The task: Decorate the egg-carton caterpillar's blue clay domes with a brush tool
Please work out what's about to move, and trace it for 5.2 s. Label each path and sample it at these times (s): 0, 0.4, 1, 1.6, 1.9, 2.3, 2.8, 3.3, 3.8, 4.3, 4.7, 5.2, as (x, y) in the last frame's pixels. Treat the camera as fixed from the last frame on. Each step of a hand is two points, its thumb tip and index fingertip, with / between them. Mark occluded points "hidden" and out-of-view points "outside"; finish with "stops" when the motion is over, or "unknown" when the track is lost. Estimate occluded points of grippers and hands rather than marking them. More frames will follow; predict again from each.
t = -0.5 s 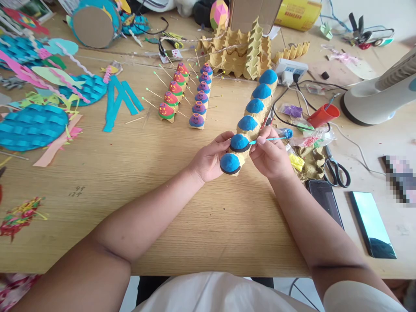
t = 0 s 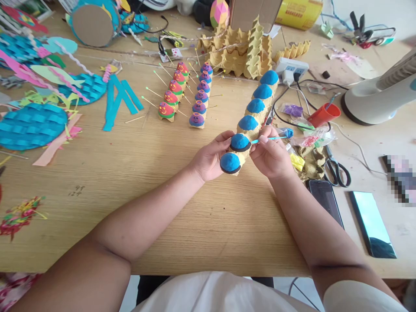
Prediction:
egg-carton strip with blue clay domes: (250, 119) (248, 118) (241, 117) (238, 116) (241, 117) (248, 112) (244, 113) (244, 113) (242, 114) (242, 114) (241, 115) (238, 116)
thin blue brush tool: (267, 140) (266, 140) (264, 133) (261, 148) (266, 147) (267, 147) (266, 149) (267, 149) (266, 151) (265, 151) (264, 151) (256, 147)
left hand: (233, 138)/(232, 134) (232, 137)/(232, 133) (232, 136)/(230, 130) (233, 132)/(230, 129) (235, 135)/(235, 127) (229, 132)/(237, 131) (234, 133)/(237, 138) (237, 133)/(240, 138) (234, 134)/(243, 136) (232, 133)/(241, 137) (230, 134)/(239, 136) (225, 132)/(229, 137)
right hand: (260, 136)/(263, 140) (258, 137)/(262, 142) (264, 121)/(257, 132) (242, 142)/(242, 149) (249, 139)/(248, 143) (249, 140)/(249, 143) (247, 146)/(249, 145) (248, 146)/(249, 145) (247, 149)/(246, 148) (245, 152)/(247, 149) (246, 151)/(246, 148) (263, 139)/(259, 149)

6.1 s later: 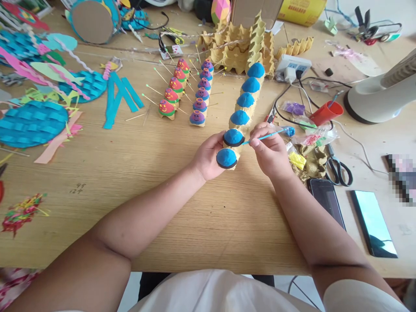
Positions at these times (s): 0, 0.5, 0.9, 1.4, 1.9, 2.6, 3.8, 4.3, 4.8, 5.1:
egg-carton strip with blue clay domes: (242, 114) (247, 117) (247, 117) (247, 117) (248, 117) (249, 118) (246, 116) stops

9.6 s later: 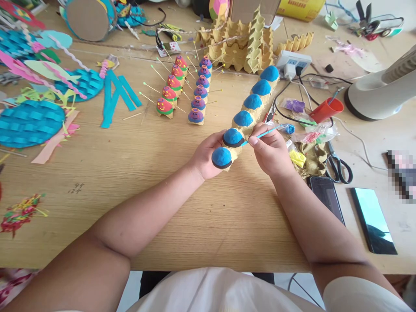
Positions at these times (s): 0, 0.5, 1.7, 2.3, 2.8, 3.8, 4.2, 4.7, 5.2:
egg-carton strip with blue clay domes: (247, 114) (247, 115) (242, 113) (240, 110) (233, 101) (241, 106) (240, 104) stops
thin blue brush tool: (260, 135) (262, 135) (261, 138) (267, 129) (260, 139) (262, 144) stops
left hand: (230, 130)/(233, 134) (230, 131)/(231, 134) (228, 128)/(233, 134) (228, 125)/(233, 131) (227, 120)/(235, 126) (233, 125)/(236, 131) (233, 124)/(237, 132) (232, 126)/(233, 132) (234, 125)/(238, 131)
right hand: (250, 139)/(254, 142) (253, 136)/(255, 140) (248, 141)/(254, 143) (260, 124)/(264, 131) (249, 131)/(244, 139) (243, 143)/(241, 140) (243, 141)/(242, 138) (242, 143)/(240, 138) (244, 139)/(242, 136)

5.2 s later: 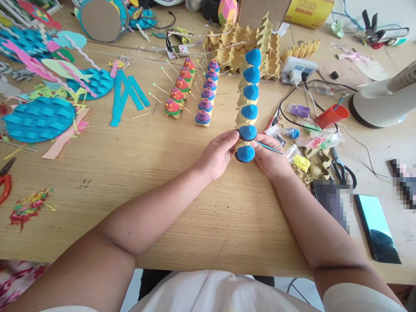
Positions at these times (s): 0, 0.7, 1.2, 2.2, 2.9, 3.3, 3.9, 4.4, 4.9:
left hand: (242, 129)/(245, 134) (246, 134)/(245, 134) (248, 137)/(245, 137) (246, 135)/(245, 136) (239, 127)/(242, 136) (241, 131)/(247, 134) (240, 130)/(251, 133) (237, 128)/(249, 131) (233, 128)/(242, 130)

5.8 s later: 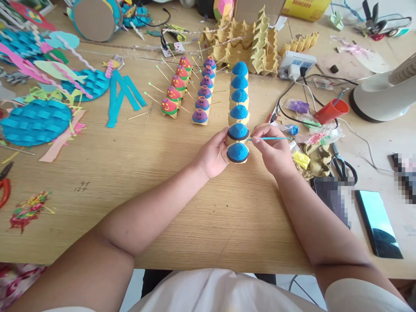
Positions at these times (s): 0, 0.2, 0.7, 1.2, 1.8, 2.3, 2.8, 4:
right hand: (252, 138)/(256, 138) (256, 137)/(259, 138) (248, 143)/(253, 143) (252, 140)/(249, 144) (252, 141)/(256, 143) (246, 142)/(252, 144) (243, 146)/(253, 144) (248, 143)/(254, 145)

